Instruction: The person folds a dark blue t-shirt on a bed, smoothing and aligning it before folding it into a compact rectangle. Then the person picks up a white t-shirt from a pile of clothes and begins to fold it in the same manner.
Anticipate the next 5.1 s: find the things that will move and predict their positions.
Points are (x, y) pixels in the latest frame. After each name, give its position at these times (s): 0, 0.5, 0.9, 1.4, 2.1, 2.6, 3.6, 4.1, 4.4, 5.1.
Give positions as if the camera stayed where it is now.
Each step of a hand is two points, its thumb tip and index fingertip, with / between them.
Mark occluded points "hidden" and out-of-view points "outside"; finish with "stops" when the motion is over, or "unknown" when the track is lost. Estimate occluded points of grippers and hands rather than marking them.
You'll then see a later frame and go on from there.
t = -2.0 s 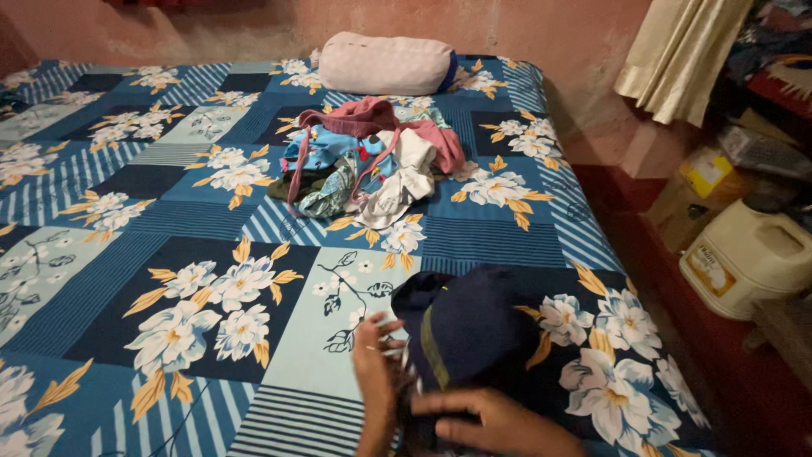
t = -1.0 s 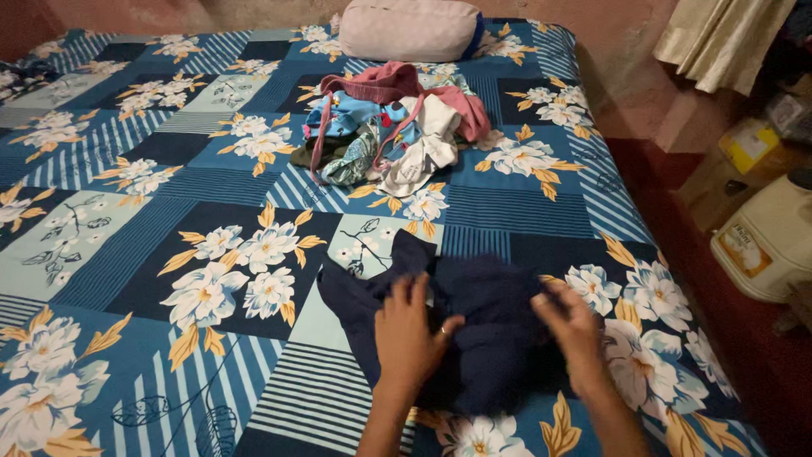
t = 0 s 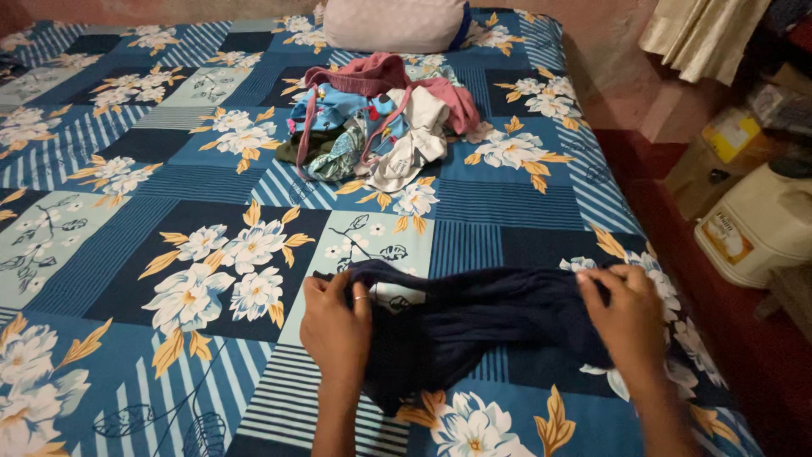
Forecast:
dark blue t-shirt: (463, 317) (482, 322) (485, 326) (521, 319) (503, 313) (485, 276) (495, 267) (499, 277) (504, 266) (504, 287)
left hand: (355, 284)/(346, 275) (335, 267)/(343, 256) (384, 224)/(387, 208) (437, 321)/(432, 304) (386, 280)/(387, 276) (389, 228)/(381, 215) (456, 343)/(460, 307) (400, 333)/(405, 307) (409, 327)/(404, 299) (441, 350)/(441, 317)
right hand: (577, 283)/(590, 267) (538, 288)/(535, 282) (527, 267)/(517, 243) (622, 244)/(633, 242) (589, 255)/(591, 246) (577, 190)/(585, 180) (538, 368)/(532, 297) (596, 358)/(597, 333) (621, 320)/(620, 302) (607, 349)/(610, 306)

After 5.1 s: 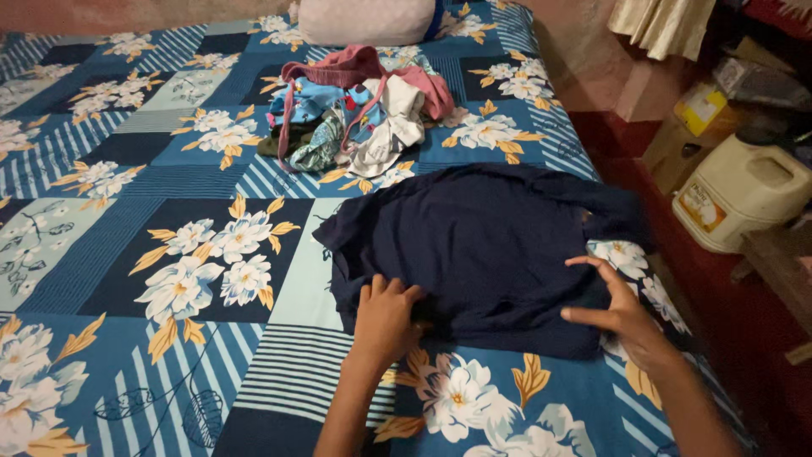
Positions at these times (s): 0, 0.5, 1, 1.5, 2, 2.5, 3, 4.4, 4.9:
dark blue t-shirt: (476, 258) (467, 244) (468, 243) (471, 267) (472, 265) (475, 271) (479, 275) (467, 285) (461, 289)
left hand: (420, 320)/(419, 289) (376, 305)/(379, 284) (359, 296)/(365, 274) (388, 307)/(379, 306) (435, 356)/(424, 331) (462, 380)/(473, 343) (426, 320)/(430, 294) (306, 322)/(297, 299) (272, 339)/(268, 319)
right hand: (571, 306)/(573, 268) (610, 284)/(604, 259) (611, 275)/(605, 251) (593, 271)/(574, 277) (534, 327)/(534, 319) (502, 374)/(471, 322) (499, 369)/(482, 358) (417, 350)/(405, 338) (410, 350)/(394, 328)

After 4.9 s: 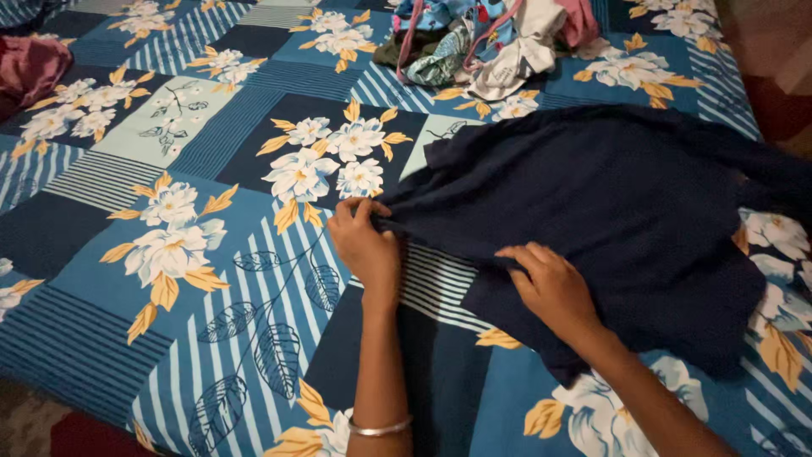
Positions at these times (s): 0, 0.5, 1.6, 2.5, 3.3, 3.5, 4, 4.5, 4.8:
dark blue t-shirt: (590, 228) (590, 230) (567, 216) (565, 217) (541, 233) (544, 227) (577, 180) (565, 196) (594, 187)
left hand: (384, 236)/(385, 215) (442, 225)/(439, 214) (682, 403)/(734, 391) (684, 325)/(684, 288) (703, 265)/(688, 201) (692, 209)/(687, 167) (690, 155)/(706, 116) (646, 119)/(635, 112) (627, 89)/(629, 75)
right hand: (514, 277)/(503, 253) (511, 351)/(493, 301) (725, 273)/(730, 260) (766, 290)/(758, 266) (775, 282)/(784, 287) (754, 227)/(786, 211) (764, 113)/outside (686, 153)/(701, 150) (724, 140)/(740, 133)

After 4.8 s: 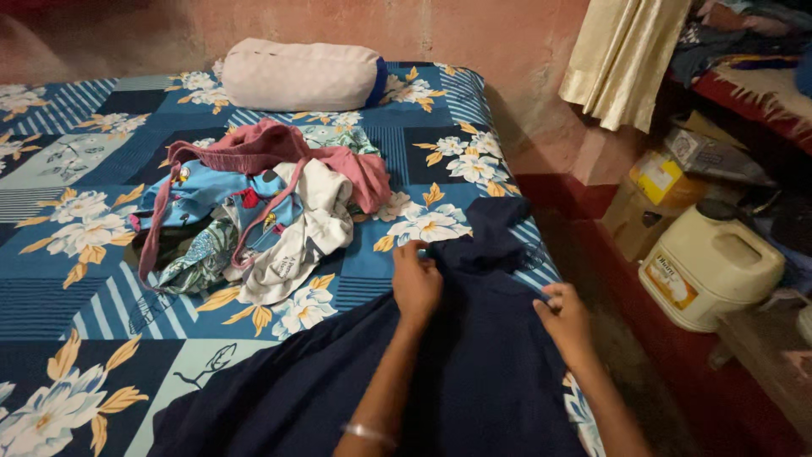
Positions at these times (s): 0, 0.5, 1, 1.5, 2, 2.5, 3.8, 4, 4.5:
dark blue t-shirt: (425, 381) (397, 401) (380, 401) (357, 383) (355, 371) (333, 366) (256, 451) outside outside
left hand: (425, 261)/(423, 247) (357, 319)/(355, 298) (241, 339)/(239, 332) (181, 289)/(175, 279) (207, 305)/(189, 298) (179, 354)/(153, 360) outside outside outside
right hand: (535, 297)/(546, 286) (437, 352)/(436, 309) (383, 294)/(386, 287) (354, 293)/(363, 278) (279, 318)/(293, 299) (208, 345)/(207, 320) outside outside outside

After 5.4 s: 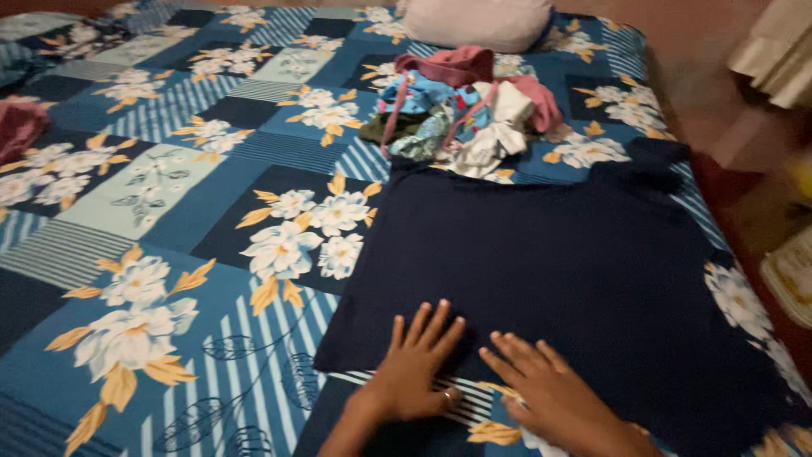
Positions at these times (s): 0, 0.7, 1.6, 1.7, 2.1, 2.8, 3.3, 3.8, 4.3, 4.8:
dark blue t-shirt: (533, 279) (528, 289) (531, 281) (532, 281) (530, 283) (521, 280) (507, 281) (519, 281) (525, 284) (523, 274)
left hand: (461, 396)/(460, 317) outside/(638, 386) (655, 346)/(661, 350) (661, 344)/(665, 334) (646, 373)/(685, 318) (639, 321)/(578, 263) (651, 273)/(612, 232) (648, 305)/(621, 292) (645, 310)/(615, 267) (625, 268)/(626, 265)
right hand: (499, 399)/(486, 346) (671, 420)/(650, 373) (674, 427)/(656, 353) (666, 405)/(644, 361) (668, 300)/(653, 298) (670, 335)/(670, 306) (714, 320)/(702, 306) (716, 313)/(705, 301) (701, 305)/(693, 296) (679, 240)/(693, 222)

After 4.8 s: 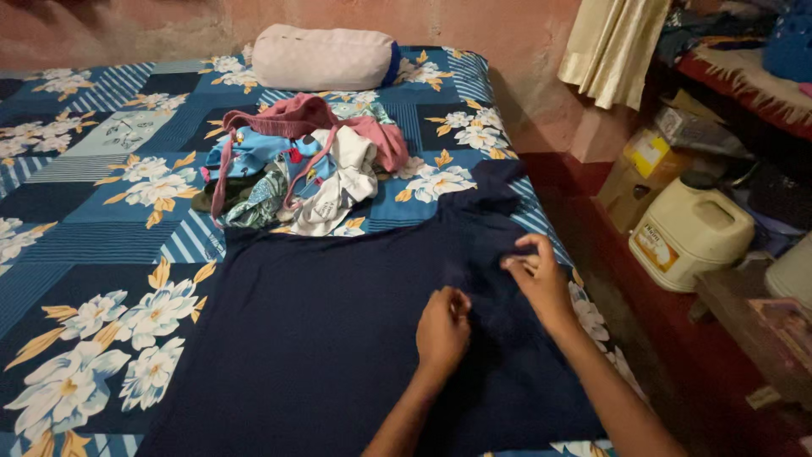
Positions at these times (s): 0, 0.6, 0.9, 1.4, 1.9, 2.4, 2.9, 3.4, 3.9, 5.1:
dark blue t-shirt: (368, 336) (366, 348) (365, 340) (371, 335) (369, 325) (377, 315) (372, 315) (363, 318) (383, 320) (360, 319)
left hand: (464, 306)/(464, 303) outside/(396, 438) (369, 448)/(377, 419) (294, 456)/(303, 417) (237, 424)/(252, 404) (191, 416)/(195, 397) (175, 383)/(166, 379) (172, 358)/(165, 353) (202, 359)/(173, 340) (477, 358)/(460, 350)
right hand: (507, 263)/(516, 242) (454, 406)/(442, 378) (447, 408)/(453, 392) (443, 399)/(439, 368) (442, 351)/(451, 347) (437, 354)/(446, 342) (398, 353)/(406, 341) (287, 363)/(299, 351) (296, 358)/(300, 339) (514, 284)/(523, 279)

